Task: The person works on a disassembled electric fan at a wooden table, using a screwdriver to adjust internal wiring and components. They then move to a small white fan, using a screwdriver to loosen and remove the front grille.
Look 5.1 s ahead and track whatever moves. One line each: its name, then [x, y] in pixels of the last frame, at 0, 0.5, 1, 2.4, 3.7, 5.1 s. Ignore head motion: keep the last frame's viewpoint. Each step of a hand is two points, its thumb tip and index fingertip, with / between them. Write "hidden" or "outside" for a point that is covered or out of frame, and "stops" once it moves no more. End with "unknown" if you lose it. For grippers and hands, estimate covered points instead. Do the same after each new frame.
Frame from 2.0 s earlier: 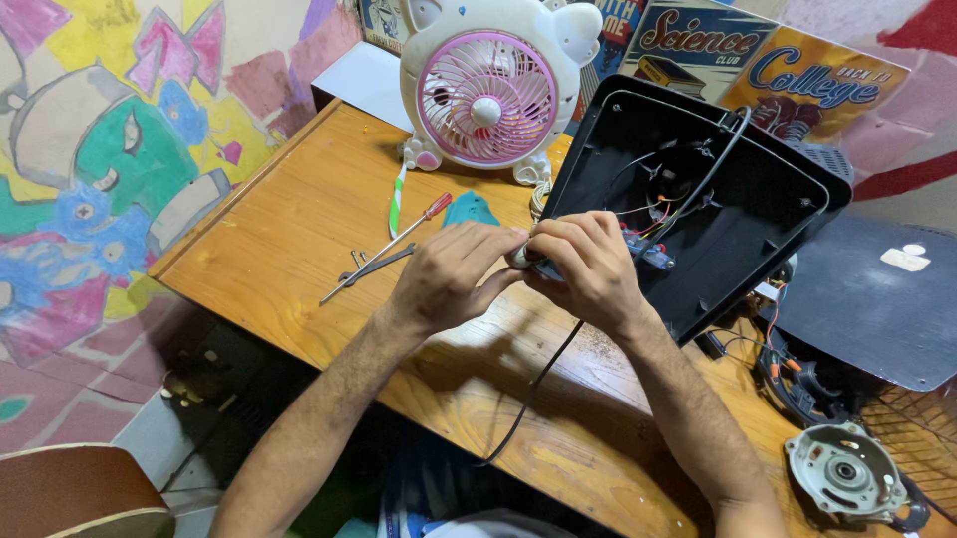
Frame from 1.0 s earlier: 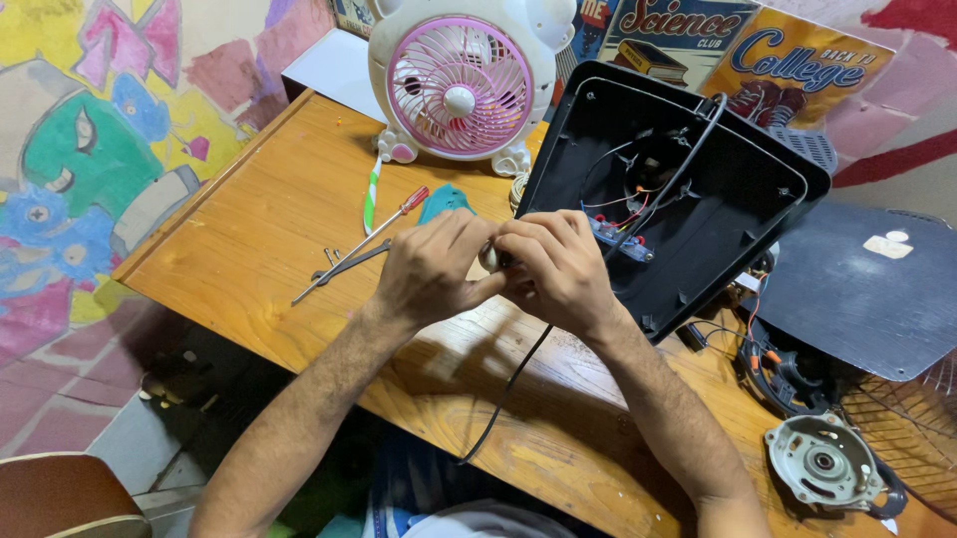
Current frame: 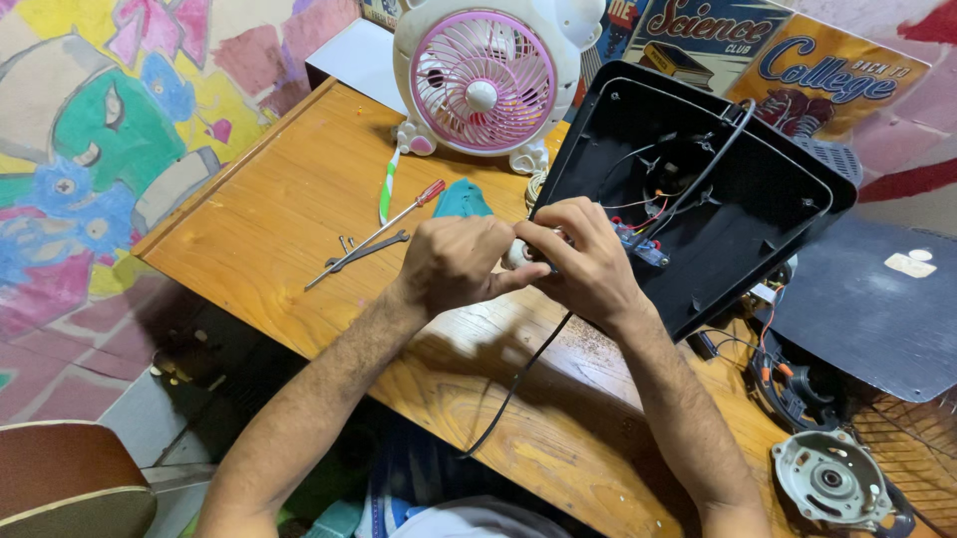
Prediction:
flag-pattern screwdriver: [522, 254] [513, 253] [509, 266] [495, 260] [604, 238] [913, 345]
left hand: [544, 270]/[495, 253] [511, 273]/[516, 228] [519, 289]/[498, 243] [517, 273]/[466, 257] [539, 320]/[522, 308] [606, 371]/[602, 368]
right hand: [516, 265]/[522, 227] [517, 272]/[518, 227] [509, 288]/[504, 238] [521, 267]/[506, 235] [597, 253]/[634, 224] outside

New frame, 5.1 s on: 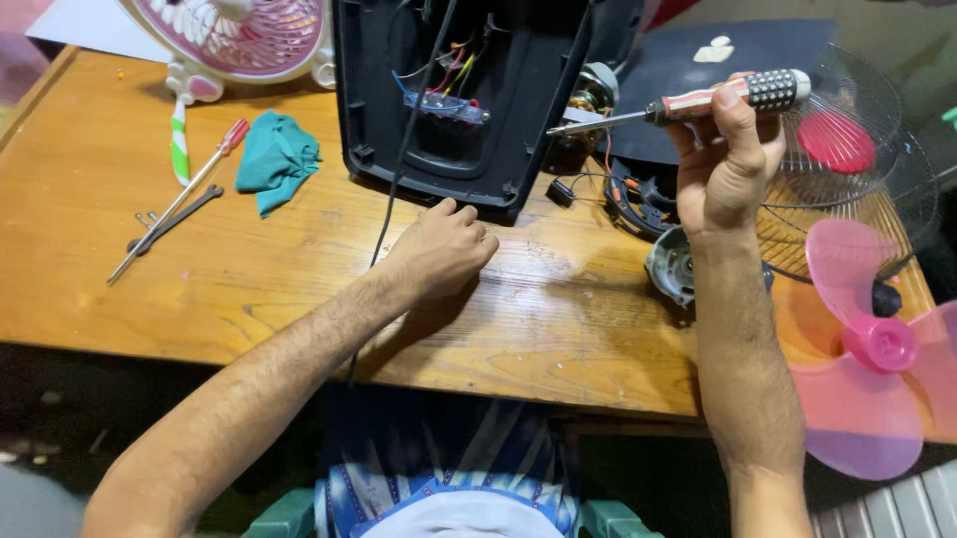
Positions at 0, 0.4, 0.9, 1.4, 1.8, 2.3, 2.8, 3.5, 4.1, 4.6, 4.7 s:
flag-pattern screwdriver: [680, 108] [857, 104] [933, 142] [927, 164] [922, 159] [813, 127] [590, 153] [454, 183] [463, 139] hidden hidden
left hand: [471, 253]/[465, 251] [628, 241]/[633, 233] [760, 256]/[776, 249] [750, 271]/[751, 265] [751, 270]/[755, 260] [781, 181]/[764, 163] [562, 130]/[586, 152] [461, 206]/[450, 153] [445, 190]/[448, 141] [450, 187]/[453, 147] [450, 186]/[453, 150]
right hand: [728, 95]/[733, 81] [939, 105]/[926, 94] outside outside outside [857, 120]/[946, 119] [589, 189]/[641, 151] [530, 138]/[563, 89] [495, 135]/[504, 120] stops

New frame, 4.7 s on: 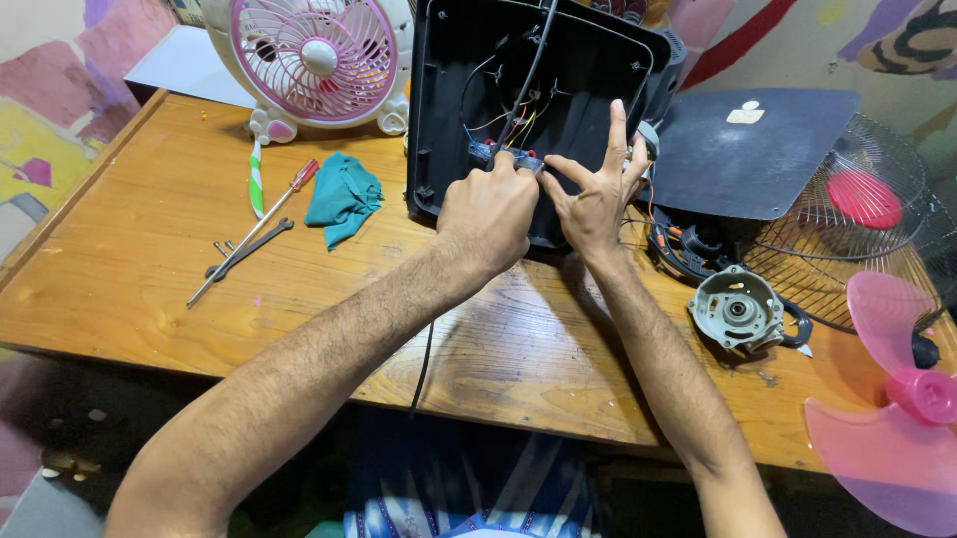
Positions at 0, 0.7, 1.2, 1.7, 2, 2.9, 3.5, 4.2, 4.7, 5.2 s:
left hand: [507, 225]/[511, 192] [529, 195]/[527, 173] [535, 204]/[528, 190] [542, 199]/[539, 177] [546, 193]/[528, 185] [525, 191]/[517, 179] [524, 188]/[516, 182] [518, 185]/[501, 195] [522, 192]/[510, 197] [514, 190]/[504, 196]

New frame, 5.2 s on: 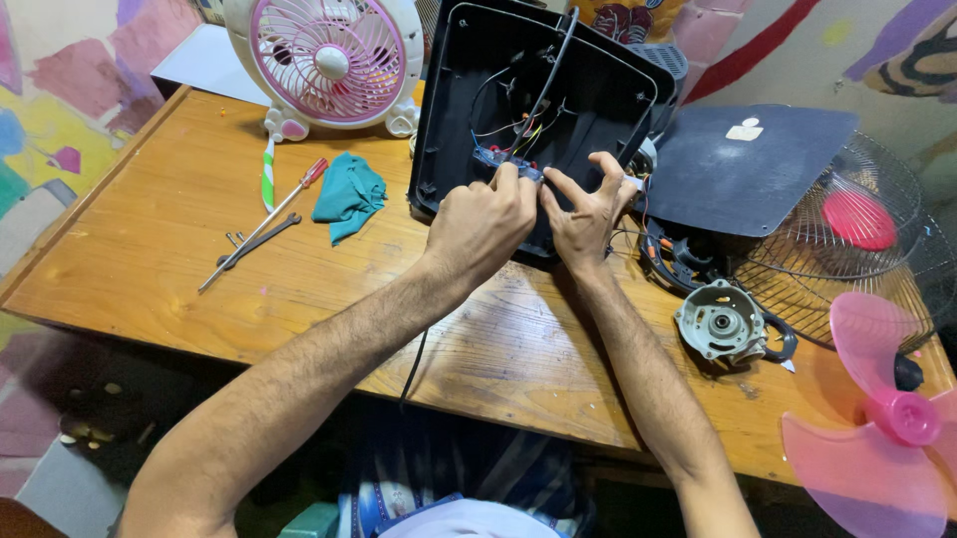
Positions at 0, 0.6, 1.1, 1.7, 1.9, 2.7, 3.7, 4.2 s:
flag-pattern screwdriver: hidden [522, 189] [522, 191] [517, 194] [509, 204] [471, 190] [446, 184] [445, 184]
left hand: [510, 193]/[501, 199] [497, 201]/[489, 209] [497, 203]/[491, 208] [495, 203]/[487, 214] [509, 205]/[480, 229] [465, 207]/[446, 207] [437, 204]/[426, 201] [434, 204]/[425, 203]

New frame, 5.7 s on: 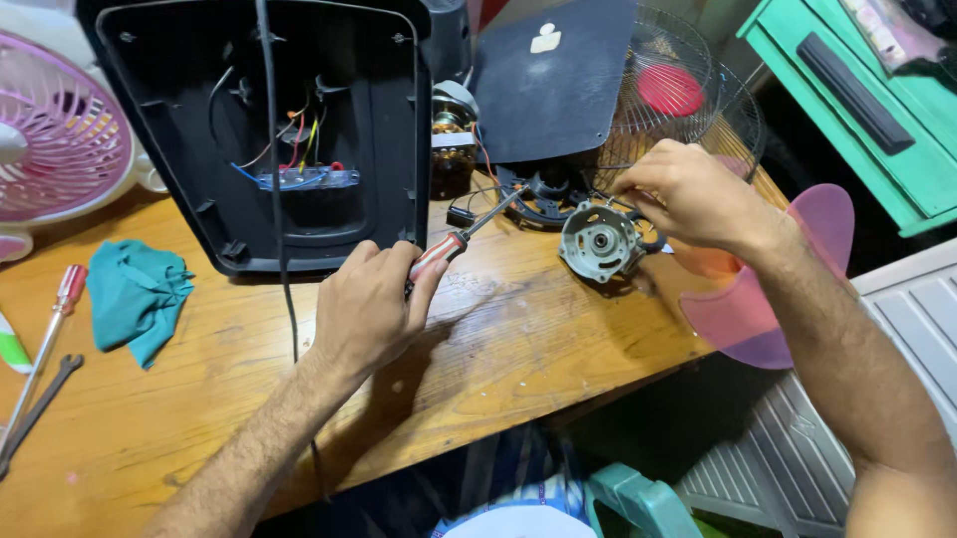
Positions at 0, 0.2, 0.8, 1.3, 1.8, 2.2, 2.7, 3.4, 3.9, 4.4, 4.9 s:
flag-pattern screwdriver: [455, 242] [493, 245] [510, 248] [503, 239] [472, 192] [436, 162] [381, 132] [389, 130] [385, 134] [382, 136] [359, 169]
blue switch block with red buttons: [307, 178] [307, 178] [307, 178] [307, 178] [307, 178] [307, 178] [320, 182] [332, 181] [330, 185] [326, 169] [277, 153]
left hand: [440, 265]/[412, 270] [484, 260]/[454, 264] [502, 261]/[472, 266] [494, 253]/[465, 259] [462, 217]/[445, 216] [375, 214]/[352, 204] [275, 186]/[262, 166] [322, 190]/[320, 163] [311, 194]/[310, 163] [294, 178]/[290, 142] [236, 151]/[251, 126]
right hand: [627, 204]/[618, 191] [661, 222]/[656, 213] [653, 232]/[653, 230] [638, 212]/[636, 202] [487, 189]/[468, 171] [435, 131]/[417, 152] [349, 109]/[352, 113] [360, 107]/[363, 118] [356, 112]/[357, 120] [353, 115]/[350, 118] [314, 170]/[318, 178]

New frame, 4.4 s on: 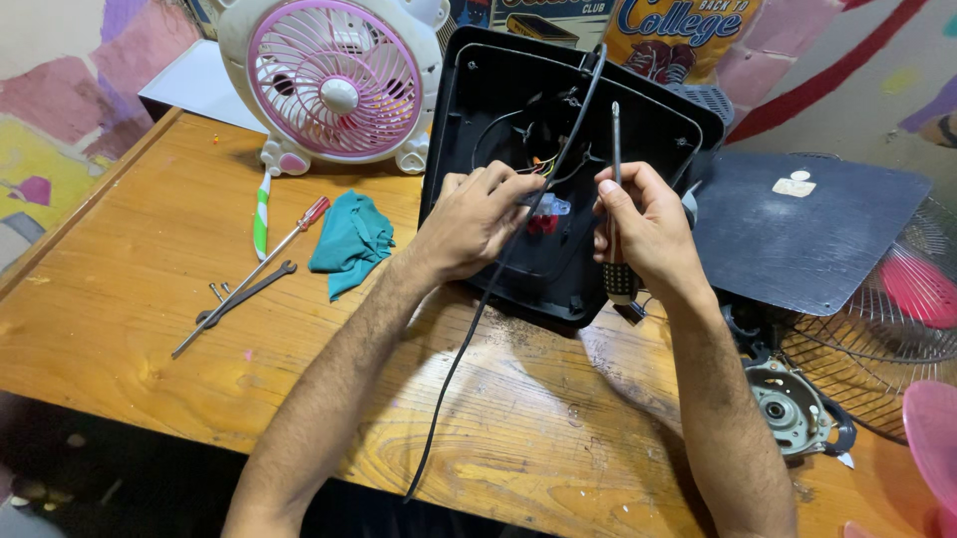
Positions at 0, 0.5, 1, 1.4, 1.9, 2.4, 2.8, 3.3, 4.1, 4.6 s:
flag-pattern screwdriver: [618, 209] [589, 229] [550, 262] [582, 246] [678, 209] [764, 191] [790, 187] [789, 185] [790, 181] [763, 187]
blue switch block with red buttons: [541, 211] [510, 182] [513, 187] [510, 189] [522, 209] [516, 222] [514, 224] [510, 227] [477, 221] [485, 224]
black power cord: [496, 273] [496, 273] [504, 258] [535, 251] [631, 209] [704, 221] [735, 227] [743, 223] [741, 237] [722, 241]
left hand: [528, 213]/[542, 184] [498, 175]/[515, 159] [510, 193]/[512, 161] [505, 193]/[506, 160] [515, 220]/[523, 188] [508, 234]/[528, 206] [511, 246]/[533, 210] [565, 277]/[554, 227] [612, 292]/[585, 270] [631, 290]/[602, 261]
right hand: [605, 184]/[597, 184] [554, 216]/[548, 222] [518, 247]/[510, 254] [553, 229]/[545, 238] [669, 174]/[648, 187] [775, 150]/[748, 163] [820, 135]/[788, 158] [820, 133]/[788, 145] [809, 134]/[774, 145] [771, 138]/[741, 149]

